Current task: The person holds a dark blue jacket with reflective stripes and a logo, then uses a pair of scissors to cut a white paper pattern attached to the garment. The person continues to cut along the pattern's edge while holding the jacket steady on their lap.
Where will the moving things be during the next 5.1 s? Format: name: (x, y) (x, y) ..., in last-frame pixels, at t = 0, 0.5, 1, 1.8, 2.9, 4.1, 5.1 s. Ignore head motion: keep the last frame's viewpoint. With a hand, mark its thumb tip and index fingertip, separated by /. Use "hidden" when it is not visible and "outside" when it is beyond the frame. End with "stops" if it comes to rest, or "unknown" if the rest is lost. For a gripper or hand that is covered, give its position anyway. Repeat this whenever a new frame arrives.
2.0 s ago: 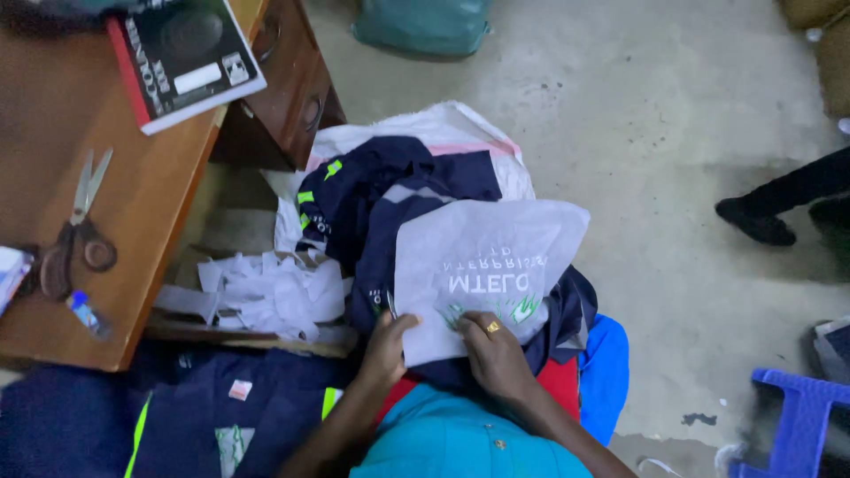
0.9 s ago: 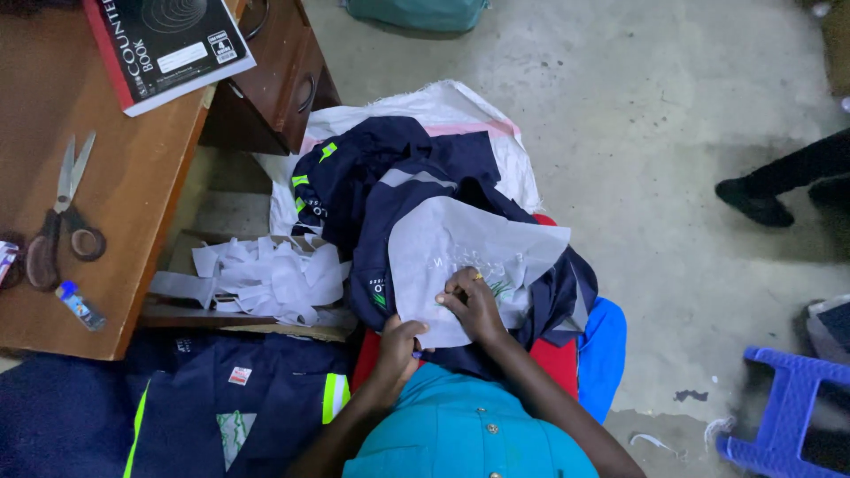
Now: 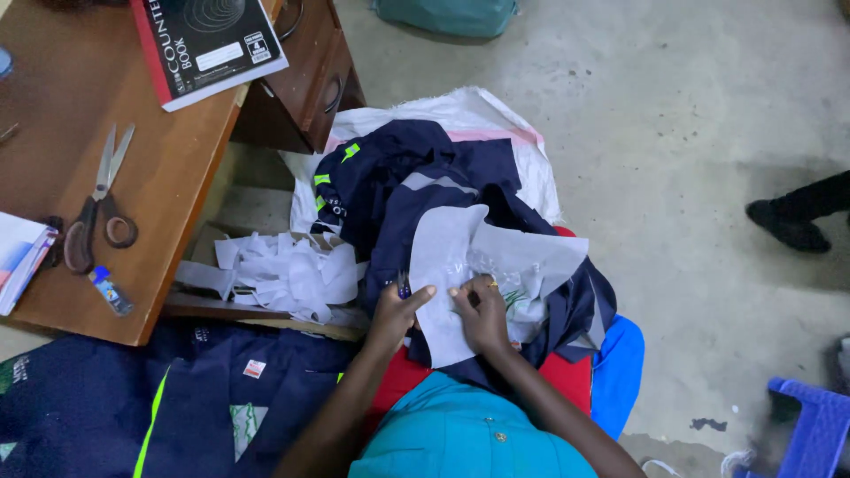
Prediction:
navy jacket with reflective stripes and logo: (481, 281) (482, 279) (486, 279) (480, 275) (479, 276) (492, 276) (505, 265)
large black-handled scissors: (100, 197) (100, 197) (100, 197) (100, 197) (66, 178) (477, 260) (521, 191)
small purple thread snips: (402, 284) hidden hidden hidden (162, 194) stops
white embroidered backing sheet: (485, 272) (482, 279) (502, 279) (498, 275) (492, 276) (524, 265) (533, 259)
long white paper strip: hidden (442, 288) (373, 295) (285, 269) hidden hidden hidden
left hand: (440, 284)/(432, 285) (448, 282)/(445, 279) (375, 302)/(375, 291) (260, 235)/(252, 207) (81, 213)/(66, 221) (490, 296)/(475, 274) (509, 225)/(499, 205)
right hand: (451, 290)/(464, 299) (450, 270)/(458, 287) (468, 261)/(465, 287) (455, 276)/(467, 297) (477, 286)/(492, 310) (570, 266)/(580, 250) (587, 200)/(591, 196)

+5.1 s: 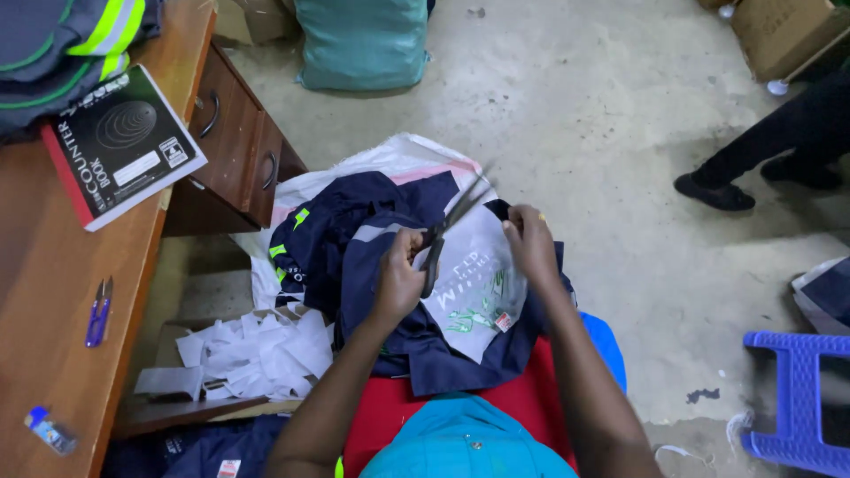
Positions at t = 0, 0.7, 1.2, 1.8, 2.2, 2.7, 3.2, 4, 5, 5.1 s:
navy jacket with reflective stripes and logo: (449, 299) (431, 295) (444, 292) (449, 295) (444, 288) (443, 285) (441, 284) (442, 280) (448, 274) (450, 274)
large black-handled scissors: (444, 228) (492, 313) (491, 309) (407, 273) (375, 365) (403, 330) (417, 320) (430, 290) (444, 304) (448, 306)
white embroidered backing sheet: (475, 285) (498, 277) (502, 268) (488, 274) (486, 269) (491, 272) (488, 274) (488, 280) (495, 283) (497, 283)
left hand: (440, 262)/(426, 246) (458, 301)/(458, 298) (451, 309)/(454, 294) (410, 306)/(399, 288) (356, 409)/(346, 394) (392, 357)/(388, 355) (412, 344)/(406, 341) (403, 309)/(400, 304) (423, 344)/(414, 347) (432, 345)/(427, 359)
right hand: (506, 220)/(510, 215) (511, 231)/(516, 213) (459, 332)/(456, 328) (445, 299)/(443, 305) (454, 292)/(452, 310) (458, 299)/(453, 317) (453, 308)/(448, 326) (497, 259)/(496, 256) (506, 292)/(510, 261) (507, 293)/(509, 264)

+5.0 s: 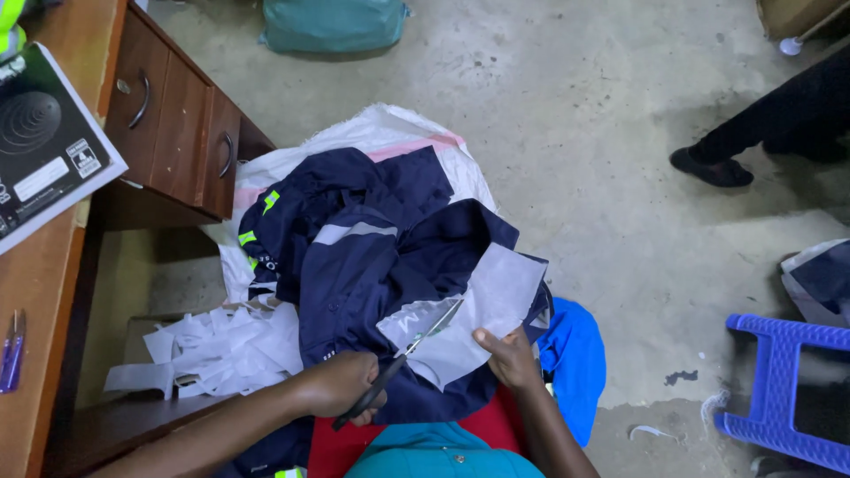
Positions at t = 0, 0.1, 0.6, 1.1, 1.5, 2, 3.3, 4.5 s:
navy jacket with reflective stripes and logo: (414, 305) (416, 306) (417, 302) (421, 299) (420, 300) (419, 297) (415, 321) (396, 301)
large black-handled scissors: (405, 353) (409, 356) (424, 339) (440, 309) (459, 307) (467, 292) (349, 236) (382, 380)
white embroidered backing sheet: (467, 316) (469, 316) (468, 310) (468, 298) (473, 291) (472, 297) (450, 318) (452, 376)
left hand: (381, 401)/(368, 410) (390, 403)/(383, 421) (402, 389)/(399, 410) (428, 353)/(427, 368) (457, 344)/(455, 357) (468, 321)/(471, 332) (364, 268)/(346, 253) (421, 422)/(417, 393)
right hand: (477, 332)/(486, 287) (479, 332)/(484, 291) (487, 308)/(483, 279) (493, 287)/(482, 269) (491, 309)/(491, 279) (484, 317)/(484, 284) (399, 400)/(409, 396) (480, 264)/(484, 270)

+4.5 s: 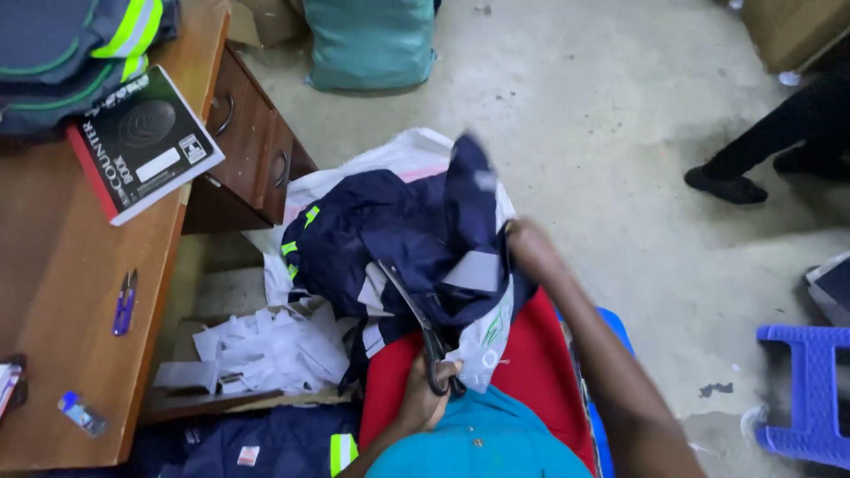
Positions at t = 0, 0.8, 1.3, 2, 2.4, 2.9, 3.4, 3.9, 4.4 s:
navy jacket with reflective stripes and logo: (436, 266) (426, 273) (445, 271) (467, 274) (464, 278) (468, 281) (468, 284) (467, 280) (478, 275)
large black-handled scissors: (425, 329) (454, 316) (537, 361) (434, 378) (425, 410) (430, 403) (456, 366) (454, 355) (445, 337)
white embroidered backing sheet: (486, 332) (474, 291) (505, 283) (526, 310) (527, 311) (534, 316) (525, 330) (511, 334) (508, 336)
left hand: (461, 365)/(456, 342) (445, 335)/(427, 334) (494, 346)/(496, 345) (420, 417)/(405, 412) (402, 462)/(381, 448) (414, 447)/(408, 430) (427, 407)/(417, 397) (426, 382)/(420, 383) (406, 353)/(403, 340)
right hand: (508, 239)/(511, 244) (466, 230)/(459, 229) (546, 251)/(530, 278) (515, 333)/(501, 329) (517, 325)/(508, 338) (519, 337)/(504, 327) (509, 352)/(493, 350) (487, 360)/(473, 357) (534, 321)/(520, 311)

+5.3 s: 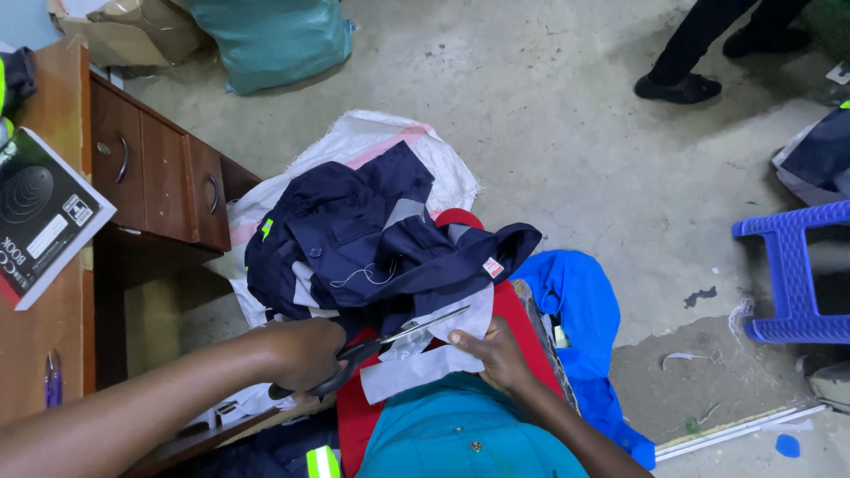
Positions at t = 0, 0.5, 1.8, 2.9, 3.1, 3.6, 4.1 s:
navy jacket with reflective stripes and logo: (409, 272) (408, 269) (385, 255) (380, 263) (359, 268) (377, 289) (352, 285)
large black-handled scissors: (380, 343) (401, 336) (346, 294) (360, 240) (303, 223) (336, 236) (329, 276)
white embroidered backing sheet: (436, 339) (436, 339) (432, 280) (426, 250) (383, 242) (386, 269) (363, 258)
narrow white paper offcut: (425, 369) (430, 370) (376, 325) hidden hidden hidden hidden
left hand: (331, 370)/(322, 377) (374, 359)/(359, 358) (364, 345)/(347, 324) (412, 263)/(394, 258) (358, 250)/(327, 239) (350, 272)/(333, 270) (350, 312)/(333, 307)
right hand: (451, 336)/(445, 329) (443, 350)/(446, 345) (403, 331)/(407, 293) (439, 215)/(433, 233) (431, 294)/(421, 270) (407, 327)/(415, 322) (365, 323)/(368, 313)

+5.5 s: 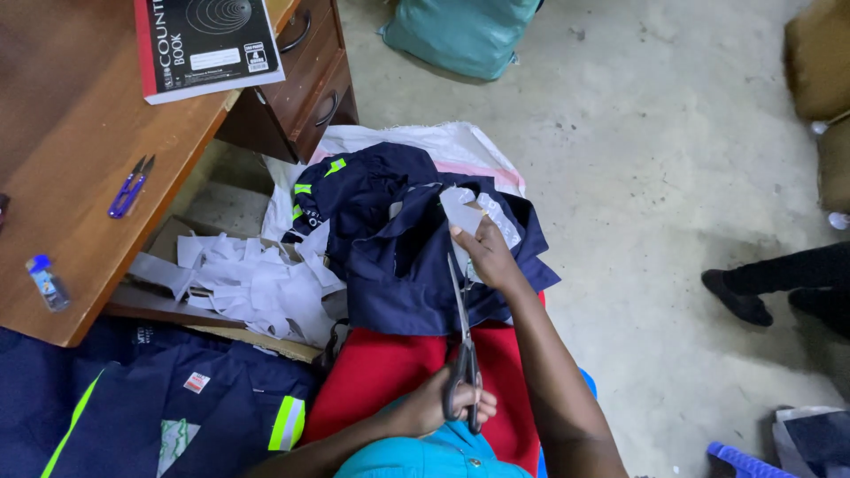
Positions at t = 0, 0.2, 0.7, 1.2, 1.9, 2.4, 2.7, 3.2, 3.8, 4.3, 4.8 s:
navy jacket with reflective stripes and logo: (445, 259) (448, 256) (437, 259) (436, 262) (431, 268) (441, 266) (443, 268) (435, 267) (444, 268) (449, 268) (459, 276)
large black-handled scissors: (466, 339) (466, 321) (453, 304) (448, 318) (424, 291) (405, 244) (395, 259) (317, 245) (431, 235) (352, 283) (381, 278)
white embroidered backing sheet: (481, 226) (479, 224) (471, 232) (461, 242) (444, 257) (446, 257) (440, 261) (439, 259) (445, 280) (433, 285) (447, 288)
left hand: (481, 390)/(479, 389) (484, 374)/(475, 361) (471, 351)/(468, 346) (463, 367)/(467, 364) (443, 328)/(442, 329) (416, 271)/(398, 262) (412, 300)/(402, 276) (315, 288)/(305, 269) (428, 265)/(412, 256) (392, 311)/(390, 285) (413, 312)/(395, 306)
right hand: (454, 223)/(460, 233) (456, 222)/(477, 251) (453, 245)/(468, 272) (445, 266)/(457, 279) (423, 285)/(431, 307) (425, 287)/(414, 282) (391, 301)/(390, 281) (398, 314)/(407, 296) (422, 345)/(420, 330) (476, 326)/(470, 337) (454, 350)/(452, 342)

